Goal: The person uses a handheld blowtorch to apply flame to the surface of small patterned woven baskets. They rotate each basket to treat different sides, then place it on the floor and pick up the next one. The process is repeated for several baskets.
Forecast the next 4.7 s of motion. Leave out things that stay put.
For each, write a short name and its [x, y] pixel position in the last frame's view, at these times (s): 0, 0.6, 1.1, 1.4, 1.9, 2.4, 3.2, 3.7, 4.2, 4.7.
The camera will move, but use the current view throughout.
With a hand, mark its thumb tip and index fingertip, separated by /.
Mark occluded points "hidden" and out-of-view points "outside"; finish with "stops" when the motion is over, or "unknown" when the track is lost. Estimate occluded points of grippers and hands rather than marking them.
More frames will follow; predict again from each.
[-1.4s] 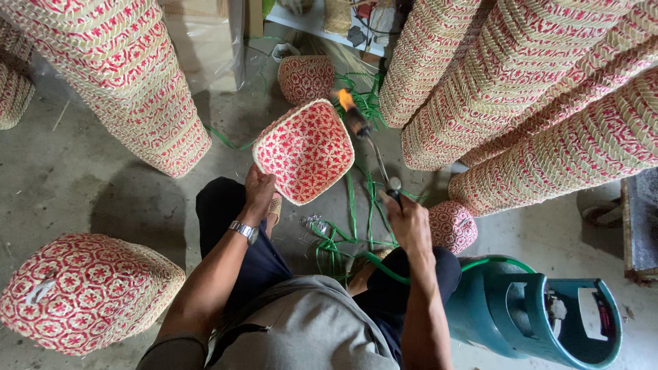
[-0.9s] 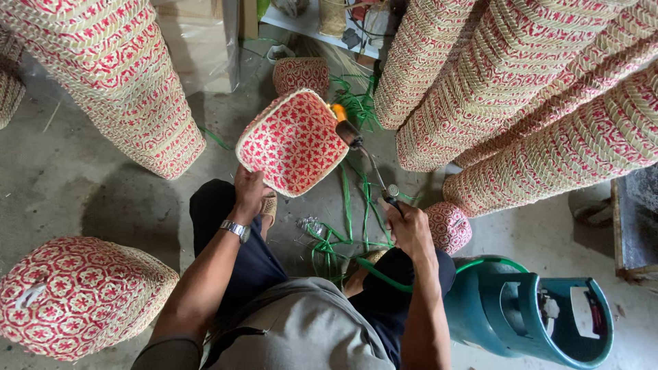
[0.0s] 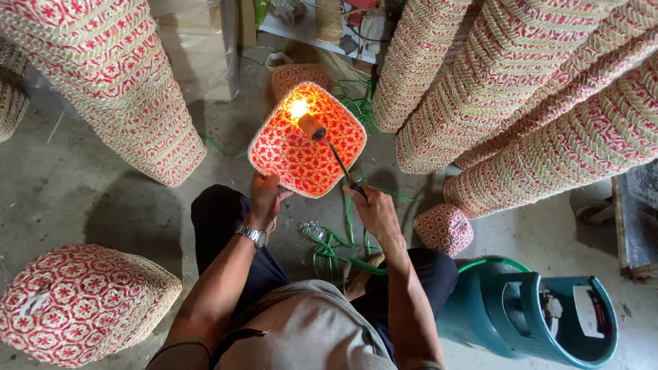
red and cream woven basket: [306, 140] [295, 126] [287, 120] [290, 121] [294, 120] [306, 122] [320, 132] [328, 140] [309, 139] [289, 117]
gas blowtorch with green hose: [340, 164] [354, 166] [375, 166] [371, 169] [365, 175] [343, 188] [346, 188] [349, 184] [395, 181] [394, 195]
left hand: [283, 165]/[281, 145] [289, 160]/[287, 139] [270, 154]/[262, 130] [274, 155]/[266, 131] [280, 153]/[271, 129] [283, 150]/[276, 132] [292, 155]/[287, 140] [299, 151]/[295, 141] [279, 143]/[277, 139] [248, 74]/[249, 68]
right hand: [347, 188]/[356, 197] [365, 196]/[373, 201] [385, 200]/[390, 206] [382, 204]/[387, 211] [375, 211]/[385, 217] [359, 214]/[367, 222] [360, 216]/[367, 224] [359, 209]/[369, 216] [402, 219]/[400, 232] [412, 232]/[407, 250]

